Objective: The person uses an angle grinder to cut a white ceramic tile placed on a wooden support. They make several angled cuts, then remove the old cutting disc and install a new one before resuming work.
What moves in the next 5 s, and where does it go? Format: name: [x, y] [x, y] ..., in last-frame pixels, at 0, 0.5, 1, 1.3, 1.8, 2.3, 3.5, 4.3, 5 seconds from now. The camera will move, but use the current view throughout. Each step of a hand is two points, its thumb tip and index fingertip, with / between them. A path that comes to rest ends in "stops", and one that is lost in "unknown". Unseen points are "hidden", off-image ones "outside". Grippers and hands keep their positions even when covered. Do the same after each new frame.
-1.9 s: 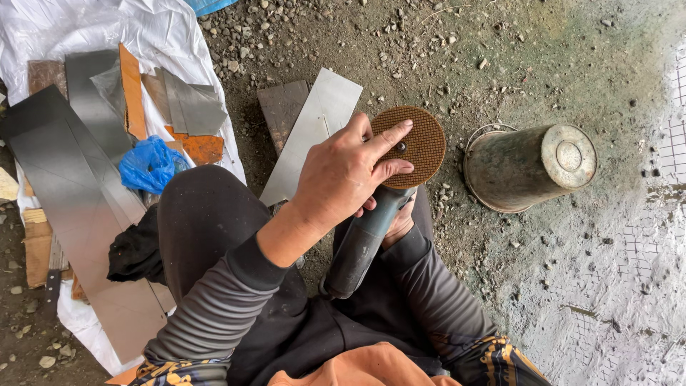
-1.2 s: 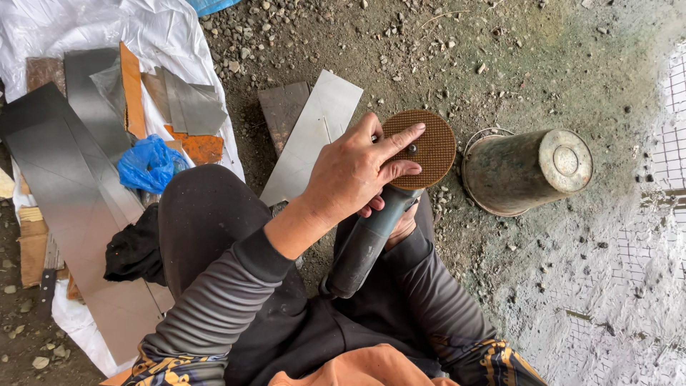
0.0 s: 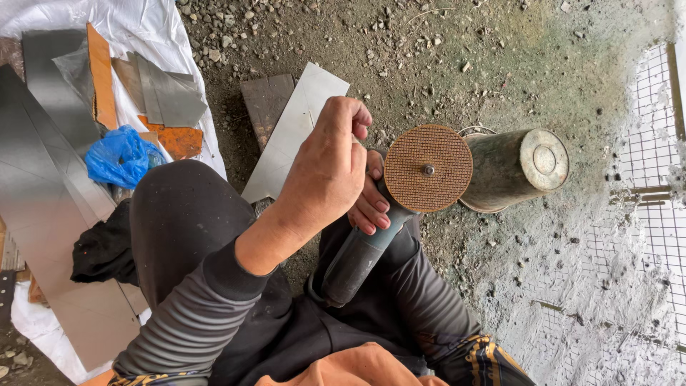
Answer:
angle grinder: [373, 238] [365, 238] [364, 239] [363, 239] [362, 238] [359, 239] [359, 226] [366, 216] [354, 222]
brown cutting disc: [428, 168] [420, 164] [416, 165] [413, 164] [412, 167] [407, 168] [395, 150] [386, 146] [363, 156]
small metal lock nut: hidden hidden [414, 163] [413, 161] [410, 169] [407, 170] [399, 149] [374, 142] [348, 149]
left hand: [355, 129]/[363, 122] [411, 160]/[413, 151] [419, 193]/[431, 163] [408, 186]/[421, 165] [413, 201]/[427, 152] [414, 195]/[413, 145] [401, 162]/[381, 132] [358, 149]/[395, 120] [371, 224]/[391, 122]
right hand: [406, 181]/[379, 174] [393, 182]/[367, 169] [377, 181]/[361, 163] [374, 183]/[362, 162] [365, 192]/[358, 171] [369, 192]/[358, 183] [397, 158]/[363, 169] [401, 158]/[359, 167] [394, 164]/[348, 164]

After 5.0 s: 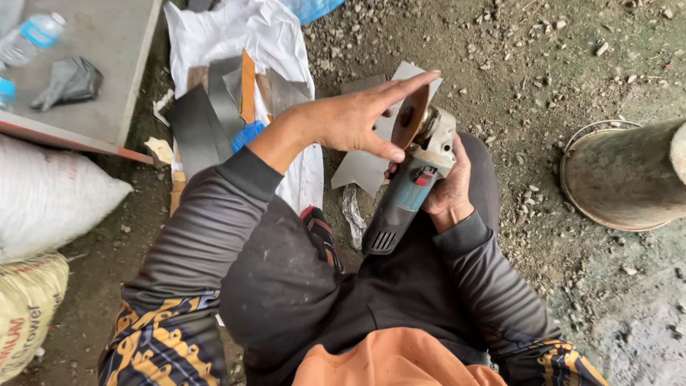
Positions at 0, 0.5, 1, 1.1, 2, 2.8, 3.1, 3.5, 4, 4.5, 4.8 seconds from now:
angle grinder: [409, 188] [415, 196] [428, 194] [429, 195] [429, 199] [423, 191] [421, 190] [418, 191] stops
brown cutting disc: [411, 115] [407, 131] [416, 131] [420, 130] [405, 136] [409, 135] [401, 133] [397, 140] [399, 143] [396, 143] [391, 143]
left hand: [398, 165]/[432, 75] [424, 116]/[424, 103] [425, 128]/[431, 95] [415, 152]/[432, 95] [385, 177]/[399, 78] [387, 107]/[393, 108] [395, 137]/[397, 125] [392, 119]/[400, 114] [387, 134]/[392, 111] [387, 133]/[389, 143] [383, 136]/[387, 145]
right hand: [455, 131]/[405, 131] [462, 132]/[404, 142] [471, 135]/[423, 139] [471, 136]/[425, 136] [465, 136]/[427, 135] [454, 132]/[410, 140] [450, 132]/[406, 141] [445, 133]/[404, 143] [444, 137]/[406, 146] [439, 135]/[400, 147] [436, 133]/[397, 147]

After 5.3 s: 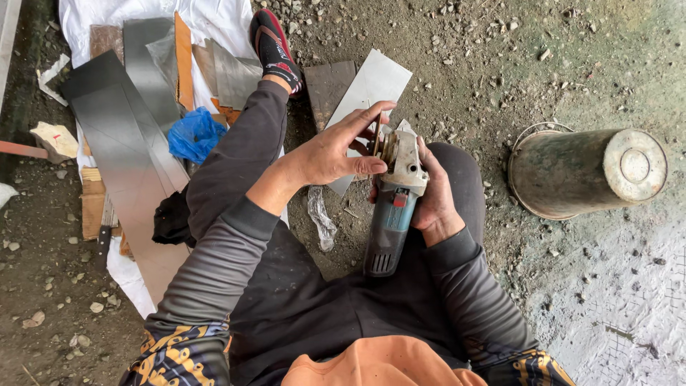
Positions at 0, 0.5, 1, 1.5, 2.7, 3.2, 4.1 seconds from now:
angle grinder: [397, 203] [397, 199] [435, 105] [543, 47] [439, 220] [433, 230] [451, 207]
brown cutting disc: [376, 139] [376, 139] [440, 32] outside [441, 190] [447, 194] [477, 173]
small metal lock nut: hidden hidden [436, 33] hidden [440, 190] [445, 194] [477, 173]
white-grey rectangular tile sheet: [364, 99] [364, 99] [364, 99] [364, 99] [354, 72] [364, 73] [353, 92]
left hand: [380, 173]/[394, 102] [375, 173]/[385, 100] [425, 165]/[408, 139] [355, 131]/[343, 131] [316, 115]/[307, 125] [308, 116]/[298, 126] [336, 165]/[321, 172]
right hand: [423, 140]/[379, 147] [425, 136]/[382, 140] [499, 81]/[435, 82] [534, 31]/[569, 12] [447, 219]/[431, 222] [448, 222]/[431, 222] [481, 205]/[445, 204]

